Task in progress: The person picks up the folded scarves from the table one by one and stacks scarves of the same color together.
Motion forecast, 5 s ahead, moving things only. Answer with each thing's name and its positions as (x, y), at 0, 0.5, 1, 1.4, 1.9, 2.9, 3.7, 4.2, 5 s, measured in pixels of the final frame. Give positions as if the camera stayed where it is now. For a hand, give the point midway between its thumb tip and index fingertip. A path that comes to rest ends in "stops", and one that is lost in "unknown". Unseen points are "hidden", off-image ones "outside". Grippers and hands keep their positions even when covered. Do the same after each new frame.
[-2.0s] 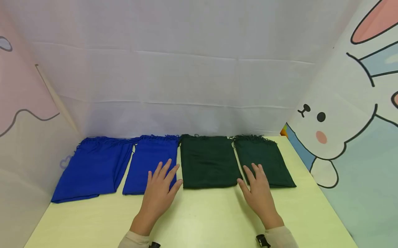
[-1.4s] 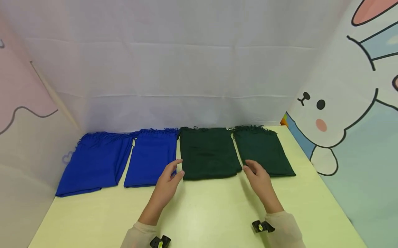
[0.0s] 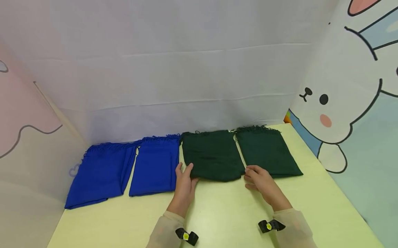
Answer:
wide dark green folded scarf: (211, 156) (212, 156) (211, 153) (211, 151) (210, 155) (212, 160) (215, 166) (216, 170) (212, 175)
left hand: (184, 162) (194, 165) (193, 163) (192, 159) (190, 161) (191, 168) (193, 176) (193, 181) (184, 181)
right hand: (244, 169) (246, 170) (246, 172) (239, 165) (233, 159) (234, 168) (240, 174) (243, 178) (261, 172)

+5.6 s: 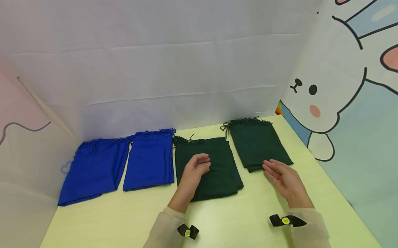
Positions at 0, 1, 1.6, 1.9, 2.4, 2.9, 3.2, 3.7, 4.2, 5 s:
left hand: (208, 160) (237, 164) (241, 160) (245, 157) (251, 155) (250, 154) (248, 155) (250, 151) (251, 150) (249, 155)
right hand: (271, 160) (292, 158) (296, 161) (294, 161) (293, 163) (295, 168) (294, 168) (283, 162) (280, 156) (276, 151)

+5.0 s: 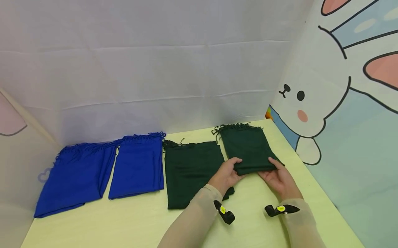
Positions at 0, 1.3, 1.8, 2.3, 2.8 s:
narrow dark green folded scarf: (249, 149) (257, 154) (257, 153) (248, 150) (232, 149)
left hand: (240, 159) (236, 151) (235, 150) (226, 150) (209, 148)
right hand: (266, 155) (269, 151) (268, 151) (260, 147) (247, 144)

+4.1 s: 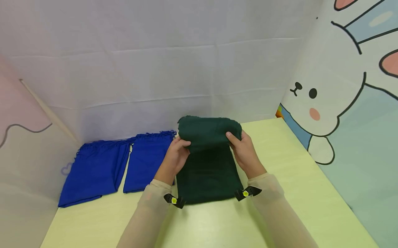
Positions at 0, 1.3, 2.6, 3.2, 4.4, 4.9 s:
narrow dark green folded scarf: (209, 134) (206, 153) (205, 168) stops
left hand: (190, 136) (187, 154) (189, 184) (189, 188) (119, 189) (115, 188)
right hand: (226, 129) (221, 150) (221, 178) (221, 183) (233, 166) (219, 167)

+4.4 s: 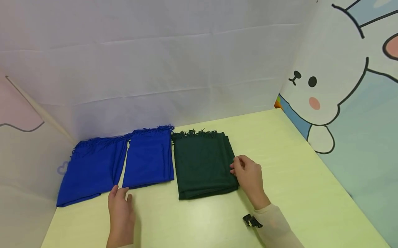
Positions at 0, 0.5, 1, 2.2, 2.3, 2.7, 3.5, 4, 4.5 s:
left hand: (118, 187) (113, 185) (123, 175) (130, 172) (130, 173) (128, 170) (125, 180) stops
right hand: (232, 160) (219, 161) (208, 159) (166, 180) (165, 180) (163, 180) (162, 173) (158, 179) (157, 181)

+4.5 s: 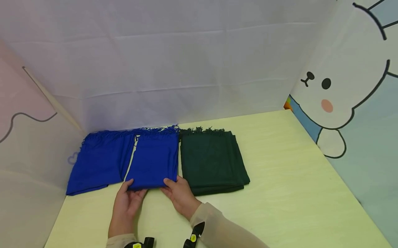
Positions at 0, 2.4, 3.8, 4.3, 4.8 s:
narrow blue folded scarf: (154, 160) (154, 170) stops
left hand: (133, 176) (68, 195) unknown
right hand: (164, 176) (176, 181) (163, 176) (147, 172) (141, 169)

